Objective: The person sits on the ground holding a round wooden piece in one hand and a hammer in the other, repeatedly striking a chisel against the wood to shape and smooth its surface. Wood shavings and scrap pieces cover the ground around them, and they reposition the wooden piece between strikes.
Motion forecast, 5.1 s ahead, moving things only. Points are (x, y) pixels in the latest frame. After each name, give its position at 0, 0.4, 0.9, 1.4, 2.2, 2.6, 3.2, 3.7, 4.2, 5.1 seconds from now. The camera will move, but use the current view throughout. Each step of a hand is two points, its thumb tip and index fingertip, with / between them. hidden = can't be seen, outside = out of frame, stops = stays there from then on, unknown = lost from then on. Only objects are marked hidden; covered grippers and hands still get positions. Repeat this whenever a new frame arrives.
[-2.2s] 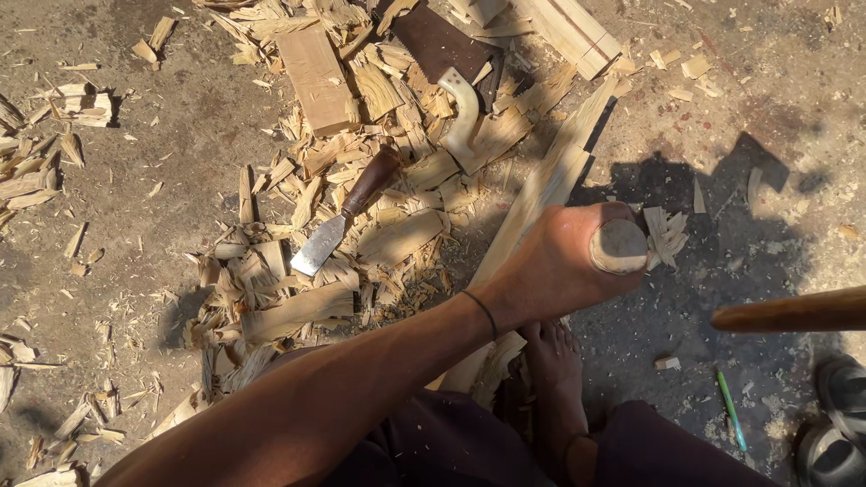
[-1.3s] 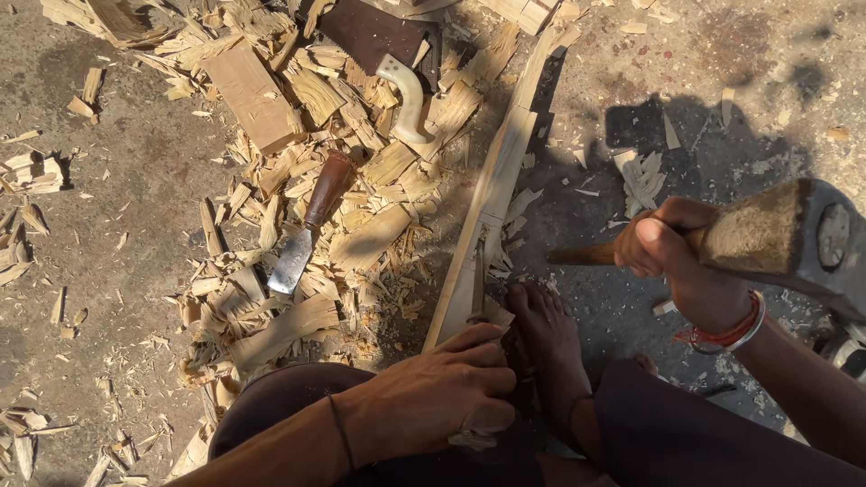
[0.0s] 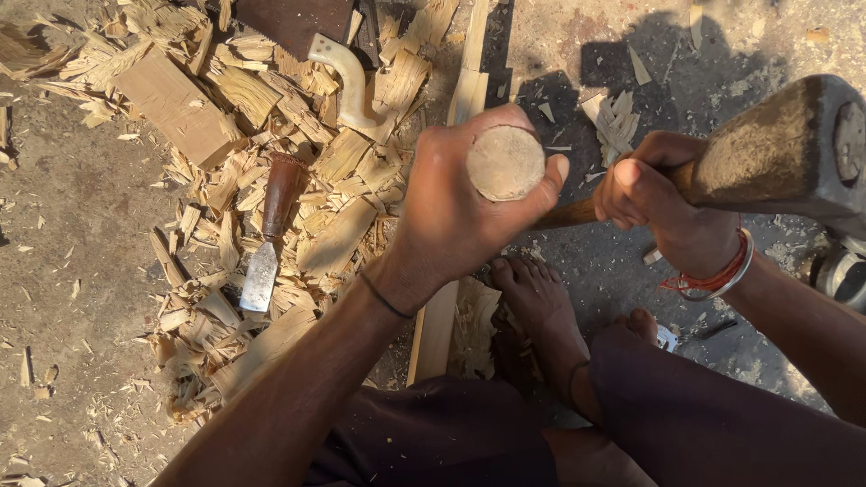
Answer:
chisel with round pale wooden handle: (503, 168) (550, 194) (542, 197) (527, 203) (523, 217) (428, 315) (469, 145) (483, 159) (478, 165) (478, 227)
adze-like hammer with wooden handle: (704, 179) (775, 205) (801, 226) (774, 125) (696, 189) (694, 194) (711, 208) (716, 210) (743, 192) (636, 160)
left hand: (568, 177)/(535, 182) (592, 226)/(587, 185) (578, 233)/(574, 190) (560, 250)/(554, 216) (565, 250)/(545, 233) (507, 358)/(481, 336) (534, 154)/(502, 154) (548, 158)/(515, 158) (538, 174)/(519, 162) (555, 231)/(536, 194)
right hand: (631, 178)/(643, 207) (712, 145)/(738, 191) (510, 300)/(531, 250) (625, 213)/(648, 201) (606, 184)/(632, 217) (609, 187)/(633, 222) (637, 188)/(646, 218) (638, 191)/(646, 221) (688, 115)/(703, 157) (623, 200)/(634, 188)

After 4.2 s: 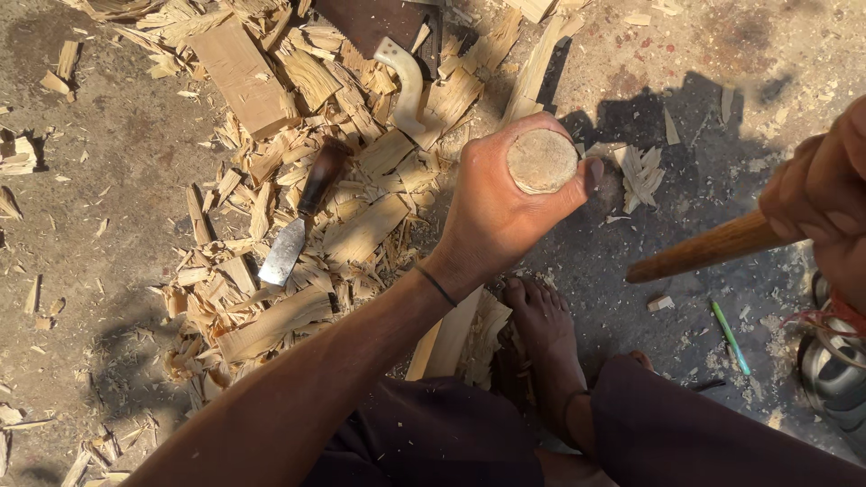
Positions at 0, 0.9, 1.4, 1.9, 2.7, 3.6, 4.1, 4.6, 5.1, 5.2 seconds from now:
chisel with round pale wooden handle: (539, 165) (528, 221) (509, 218) (508, 309) (518, 154) (598, 177) (589, 206) (573, 207) (558, 200) (571, 141)
adze-like hammer with wooden handle: (778, 227) (667, 197) (642, 211) (713, 236) (718, 234) (798, 241) (813, 252) (811, 298) (751, 205) (754, 214)
left hand: (595, 180)/(576, 169) (604, 234)/(588, 199) (585, 241)/(584, 209) (554, 344)/(530, 327) (592, 153)/(552, 177) (632, 204)/(619, 182) (621, 236)/(610, 217) (603, 244)/(600, 217) (606, 207)/(587, 196) (624, 173)/(599, 170)
right hand: (737, 152)/(744, 192) (648, 231)/(660, 223) (619, 245)/(626, 217) (634, 217)/(651, 242) (640, 226)/(656, 254) (514, 315)/(512, 284) (516, 318)/(515, 287) (561, 309)/(576, 247) (668, 243)/(679, 255) (662, 225)/(670, 239)

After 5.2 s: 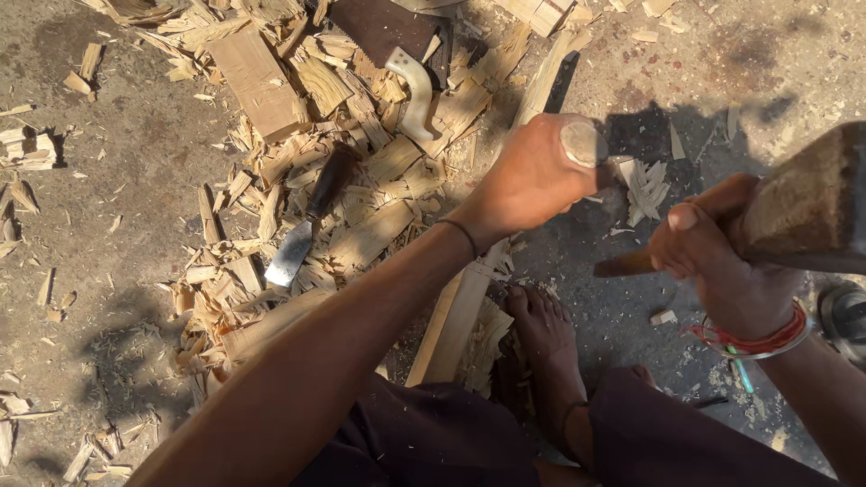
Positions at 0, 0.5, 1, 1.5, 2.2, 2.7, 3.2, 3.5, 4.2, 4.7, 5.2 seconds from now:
chisel with round pale wooden handle: (576, 150) (477, 359) (491, 353) (513, 157) (532, 170) (586, 197) (572, 186) (572, 203) (566, 220) (553, 227) (500, 364)
adze-like hammer with wooden handle: (758, 227) (737, 258) (725, 275) (731, 270) (736, 269) (741, 268) (792, 268) (747, 175) (807, 315) (685, 228) (732, 269)
left hand: (629, 183)/(604, 180) (501, 410)/(491, 390) (528, 385)/(533, 358) (591, 148)/(549, 178) (597, 180)/(564, 190) (627, 226)/(610, 187) (610, 220)/(607, 187) (613, 224)/(612, 198) (601, 247)/(588, 224) (596, 244)/(586, 214) (521, 407)/(531, 382)
right hand: (666, 236)/(674, 251) (665, 235)/(672, 264) (651, 241)/(650, 269) (668, 238)/(671, 267) (675, 241)/(674, 268) (673, 252)/(674, 276) (557, 258)/(563, 276) (671, 232)/(678, 234) (555, 289)/(562, 266) (625, 277)/(627, 265) (663, 248)/(669, 280)

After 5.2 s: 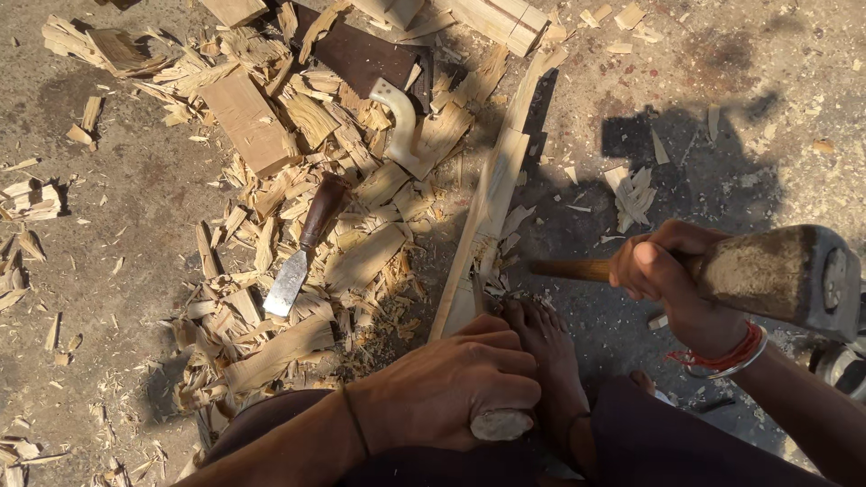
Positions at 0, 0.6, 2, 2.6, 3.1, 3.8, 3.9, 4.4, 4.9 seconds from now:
chisel with round pale wooden handle: (494, 381) (492, 164) (501, 189) (569, 195) (562, 210) (551, 224) (558, 221) (531, 231) (471, 393)
adze-like hammer with wooden handle: (713, 273) (711, 271) (712, 276) (718, 265) (690, 200) (691, 200) (775, 187) (681, 215) (711, 272)
left hand: (517, 423)/(525, 397) (568, 169)/(529, 193) (564, 198)/(532, 205) (610, 225)/(597, 208) (614, 230)/(606, 192) (597, 254)/(595, 205) (597, 256)/(587, 207) (571, 253)/(561, 228) (509, 432)/(508, 409)
right hand: (645, 256)/(654, 287) (646, 247)/(657, 278) (650, 255)/(657, 284) (649, 259)/(653, 284) (605, 290)/(606, 265) (640, 267)/(641, 241) (586, 282)/(588, 261) (627, 274)/(638, 278) (639, 252)/(649, 281)

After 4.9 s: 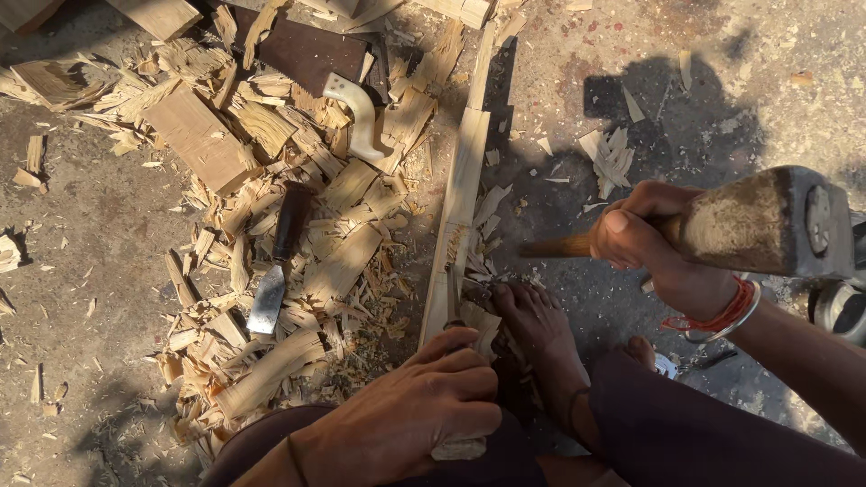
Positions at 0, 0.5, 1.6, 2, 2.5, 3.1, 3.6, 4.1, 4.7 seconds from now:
chisel with round pale wooden handle: (457, 392) (438, 137) (486, 175) (458, 149) (515, 187) (494, 165) (465, 157) (481, 175) (521, 187)
adze-like hammer with wooden handle: (690, 233) (691, 221) (698, 223) (706, 223) (686, 127) (674, 189) (684, 222) (690, 226) (689, 229)
left hand: (500, 427)/(495, 404) (522, 133)/(493, 153) (547, 183)/(518, 189) (516, 157)/(500, 171) (546, 208)/(538, 185) (564, 192)/(542, 190) (523, 155)/(498, 186) (540, 178)/(516, 192) (571, 206)/(554, 186)
right hand: (615, 221)/(629, 249) (622, 208)/(641, 238) (635, 202)/(643, 231) (676, 138)/(701, 196) (613, 164)/(648, 189) (607, 199)/(623, 219) (620, 207)/(639, 240) (624, 211)/(642, 244) (627, 213)/(640, 245)

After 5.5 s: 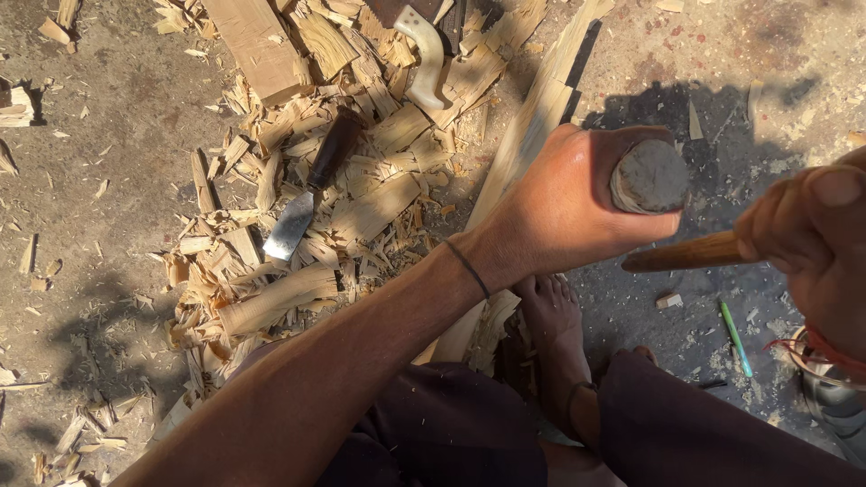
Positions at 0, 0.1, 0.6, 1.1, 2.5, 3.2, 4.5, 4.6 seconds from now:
chisel with round pale wooden handle: (644, 179) (642, 175) (634, 177) (619, 187) (604, 196) (538, 144) (553, 126) (552, 136)
adze-like hammer with wooden handle: (758, 243) (808, 248) (838, 291) (838, 330) (766, 228) (781, 236) (771, 230) (789, 217)
left hand: (674, 217)/(664, 187) (676, 218)/(666, 190) (666, 213)/(658, 196) (658, 219)/(632, 213) (673, 213)/(641, 198) (610, 161)/(572, 172) (622, 156)/(588, 167) (617, 153)/(582, 165)
right hand: (742, 225)/(735, 257) (763, 212)/(752, 244) (548, 270)/(561, 284) (658, 245)/(666, 259) (702, 202)/(704, 237) (725, 202)/(725, 244) (712, 198)/(717, 237) (729, 181)/(730, 222)

